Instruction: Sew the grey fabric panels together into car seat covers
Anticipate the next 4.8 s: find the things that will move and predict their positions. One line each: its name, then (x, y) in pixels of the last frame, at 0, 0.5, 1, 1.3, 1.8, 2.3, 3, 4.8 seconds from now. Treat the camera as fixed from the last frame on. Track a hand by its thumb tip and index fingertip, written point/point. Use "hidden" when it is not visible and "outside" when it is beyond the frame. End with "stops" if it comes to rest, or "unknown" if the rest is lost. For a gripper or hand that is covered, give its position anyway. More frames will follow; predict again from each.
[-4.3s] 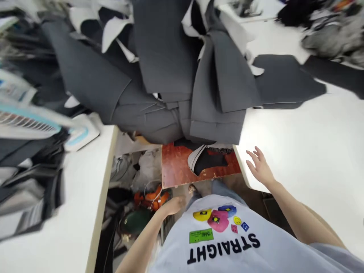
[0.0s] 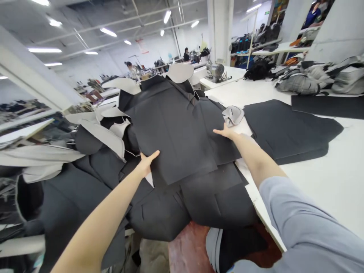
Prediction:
dark grey seat cover with light flaps: (171, 133) (144, 133) (149, 128) (155, 133) (155, 133) (155, 133) (155, 133) hidden
stack of light grey fabric pieces: hidden (242, 148) (241, 147) (243, 141) (248, 143) (261, 148) (260, 155) (260, 155)
right hand: (215, 131)/(226, 121) (179, 140)/(181, 128) (235, 161)/(230, 146) (235, 137)/(237, 134) (253, 155)/(252, 146) (275, 173)/(270, 163) (303, 255)/(287, 230) unknown

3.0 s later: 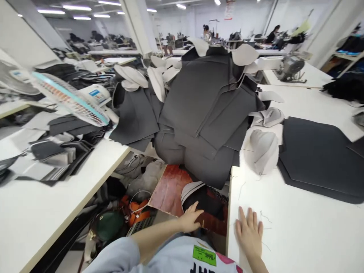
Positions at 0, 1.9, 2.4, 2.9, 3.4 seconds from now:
dark grey seat cover with light flaps: (196, 95) hidden (195, 103) (142, 97) (139, 99)
left hand: (200, 228)/(206, 212) (172, 108)/(174, 108) (149, 58)/(152, 60) (136, 86)/(123, 80) (149, 114)/(142, 110)

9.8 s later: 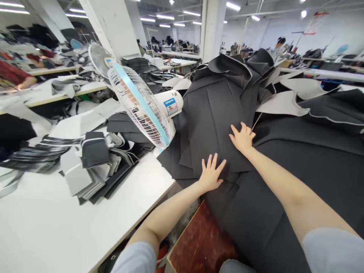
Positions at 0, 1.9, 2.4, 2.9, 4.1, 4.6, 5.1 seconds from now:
dark grey seat cover with light flaps: (213, 125) (206, 124) (206, 124) (206, 124) (206, 124) (206, 124) hidden
dark grey seat cover with light flaps: (313, 171) (267, 199) (295, 186) (303, 225) hidden outside (209, 126)
left hand: (220, 177)/(223, 159) (251, 169)/(243, 166) (283, 139)/(272, 132) (312, 184)/(295, 176) (302, 230)/(321, 257) (239, 51)/(246, 56) (213, 128)/(204, 119)
right hand: (230, 134)/(231, 127) (324, 200)/(324, 192) outside (362, 215)/(339, 207) unknown

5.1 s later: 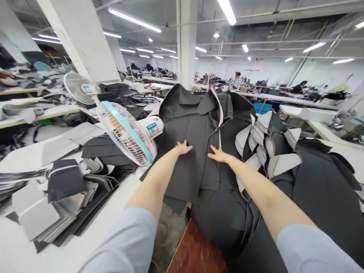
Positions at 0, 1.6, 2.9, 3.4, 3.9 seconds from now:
dark grey seat cover with light flaps: (188, 144) (182, 139) hidden hidden hidden
dark grey seat cover with light flaps: (318, 190) (235, 114) (269, 162) stops
left hand: (192, 145)/(183, 138) (222, 142)/(223, 130) outside unknown
right hand: (208, 153)/(211, 146) (290, 64)/(282, 70) outside unknown

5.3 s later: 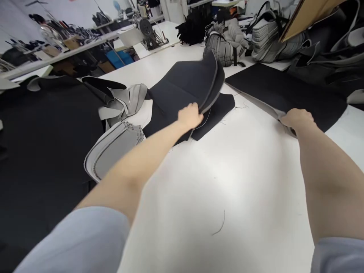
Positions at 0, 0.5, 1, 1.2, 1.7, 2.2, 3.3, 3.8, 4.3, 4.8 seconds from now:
stack of black shaped fabric panels: (188, 91) (180, 100) (192, 137) (192, 145) stops
black rectangular fabric panel: hidden (288, 100) (248, 86) (209, 103) (195, 133) stops
left hand: (198, 117)/(191, 107) (188, 126)/(194, 115) (218, 180)/(224, 166) (203, 216)/(211, 198) (148, 256)/(158, 237) (140, 255)/(154, 245) unknown

